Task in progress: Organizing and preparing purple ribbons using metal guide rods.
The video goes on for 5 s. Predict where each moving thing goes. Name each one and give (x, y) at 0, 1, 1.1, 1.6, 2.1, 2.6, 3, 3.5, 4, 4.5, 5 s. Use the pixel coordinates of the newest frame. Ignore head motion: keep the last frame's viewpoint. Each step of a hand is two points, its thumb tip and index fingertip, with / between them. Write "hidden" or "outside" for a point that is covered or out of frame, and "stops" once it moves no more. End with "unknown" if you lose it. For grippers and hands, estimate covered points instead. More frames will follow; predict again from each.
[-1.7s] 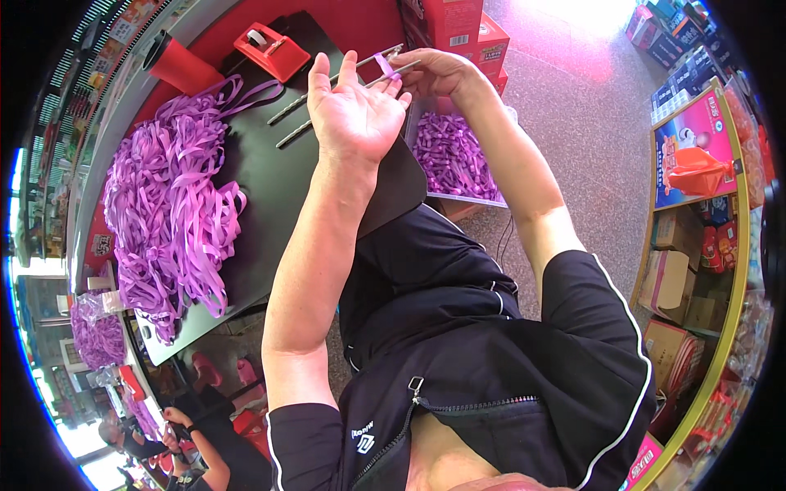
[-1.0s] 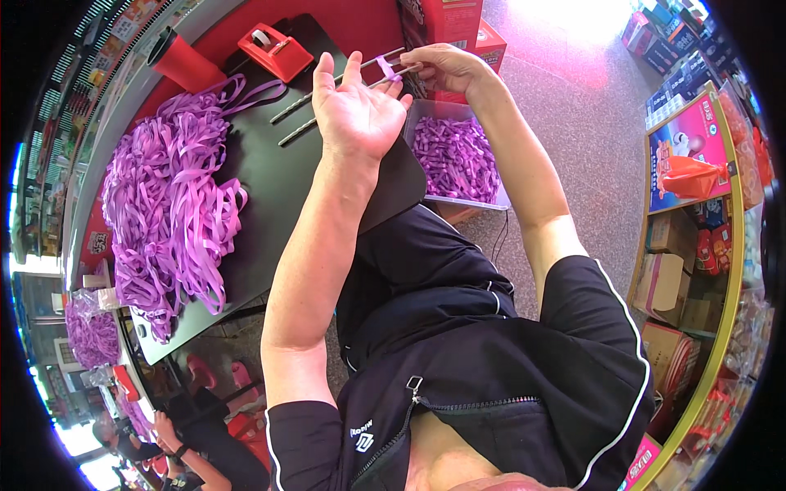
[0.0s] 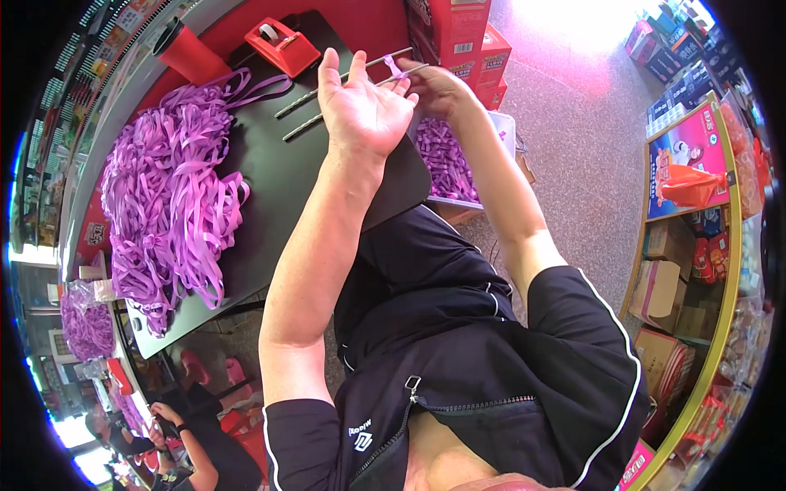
purple ribbon: (394, 68) (389, 67) (389, 67) (386, 72) (396, 75) (429, 62) hidden hidden hidden hidden hidden
right hand: (402, 59)/(397, 73) (400, 59)/(406, 61) (400, 56)/(407, 59) (382, 64)/(388, 73) (381, 54)/(377, 62) (419, 44)/(411, 47) (494, 143)/(489, 143) (470, 137)/(472, 128) (273, 118)/(269, 116) (236, 148)/(233, 139) (111, 80)/(114, 97)

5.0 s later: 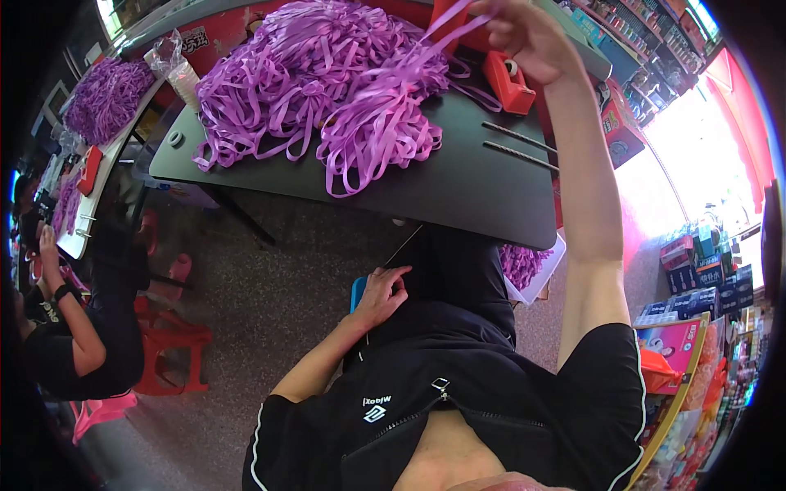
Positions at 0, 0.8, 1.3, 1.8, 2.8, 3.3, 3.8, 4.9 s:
purple ribbon: (445, 29) (590, 184) (551, 178) (559, 176) (554, 170) stops
left hand: (403, 293)/(409, 269) (501, 233)/(511, 221) (550, 149)/(553, 142) (564, 152)/(566, 148) (564, 153)/(564, 146) stops
right hand: outside/(490, 1) (599, 144)/(596, 144) (567, 164)/(565, 162) (568, 168)/(563, 169) (560, 173)/(552, 168) (555, 173)/(547, 169) stops

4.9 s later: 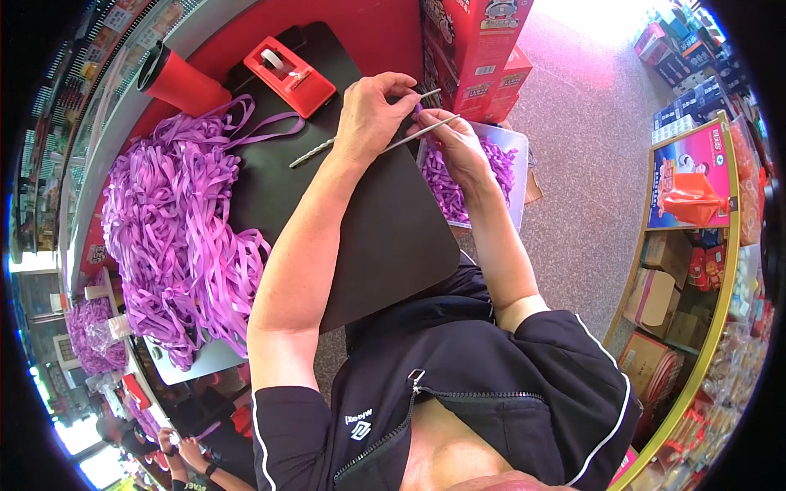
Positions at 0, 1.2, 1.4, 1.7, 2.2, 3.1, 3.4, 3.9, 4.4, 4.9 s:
purple ribbon: (419, 115) (422, 128) (418, 127) (422, 141) (414, 144) (418, 131) (422, 128) (418, 123) (416, 134) (419, 139)
right hand: (425, 116)/(416, 118) (438, 157)/(435, 149) (440, 161)/(438, 155) (436, 174)/(433, 166) (440, 176)/(444, 173) (416, 136)/(415, 116) (428, 116)/(416, 108) (417, 129)/(414, 120) (433, 164)/(432, 159) (434, 182)/(433, 175)

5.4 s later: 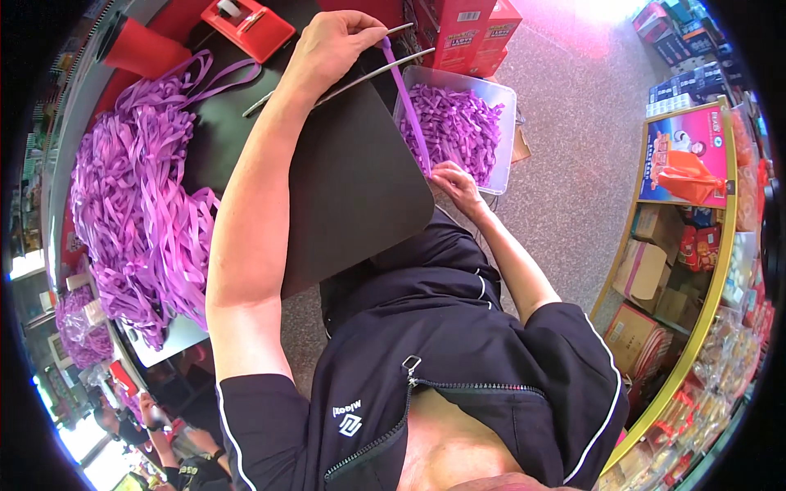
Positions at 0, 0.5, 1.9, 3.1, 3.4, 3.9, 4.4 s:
purple ribbon: (409, 108) (445, 131) (384, 15) (421, 95) (410, 65) (390, 28) (411, 51)
left hand: (381, 31)/(376, 28) (389, 22)/(384, 22) (374, 48)/(368, 22) (376, 44)/(386, 31) (376, 44)/(386, 31) (376, 43)/(363, 15) (374, 45)/(366, 18)
right hand: (435, 180)/(432, 176) (489, 235)/(485, 227) outside (476, 155)/(456, 164) (475, 65)/(432, 78) outside (406, 40)/(396, 47)

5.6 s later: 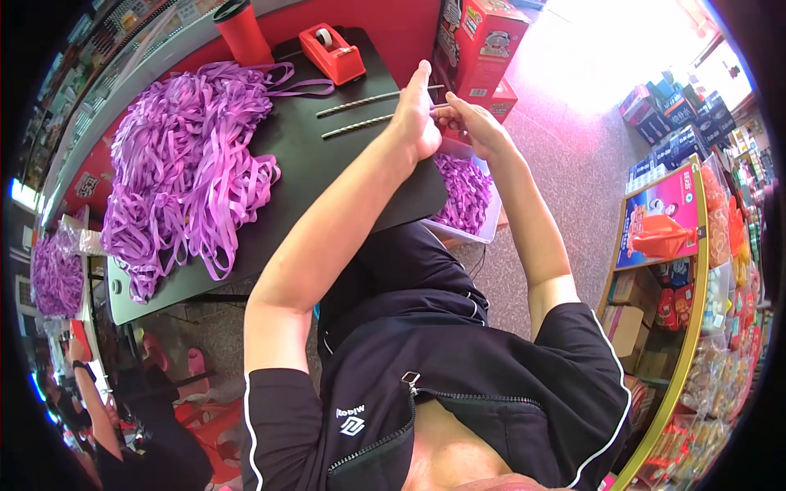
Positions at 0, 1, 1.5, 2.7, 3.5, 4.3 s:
left hand: (428, 68)/(442, 94) (407, 68)/(441, 63) (407, 69)/(433, 60) (398, 69)/(436, 57) (391, 66)/(435, 57) (390, 72)/(424, 79)
right hand: (452, 95)/(436, 114) (356, 31)/(361, 40) (358, 35)/(365, 41) (365, 53)/(371, 55) (364, 50)/(372, 53) (461, 69)/(437, 75)

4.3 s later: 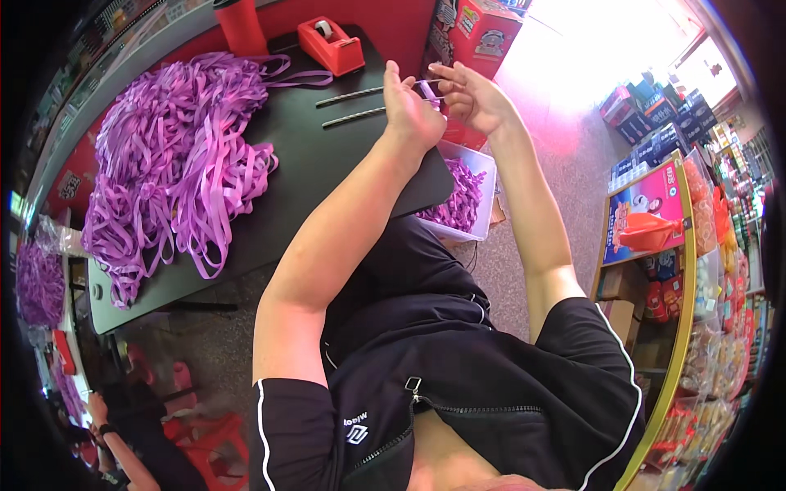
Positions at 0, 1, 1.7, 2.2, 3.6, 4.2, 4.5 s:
left hand: (388, 64)/(417, 74) (395, 62)/(438, 92) (387, 60)/(422, 95) (403, 59)/(427, 104) (402, 67)/(416, 98) (410, 77)/(426, 83) (413, 74)/(438, 72)
right hand: (456, 63)/(432, 68) (450, 92)/(429, 90) (439, 104)/(440, 89) (455, 87)/(457, 94) (415, 109)/(406, 105) (416, 101)/(431, 93) (420, 98)/(430, 93)

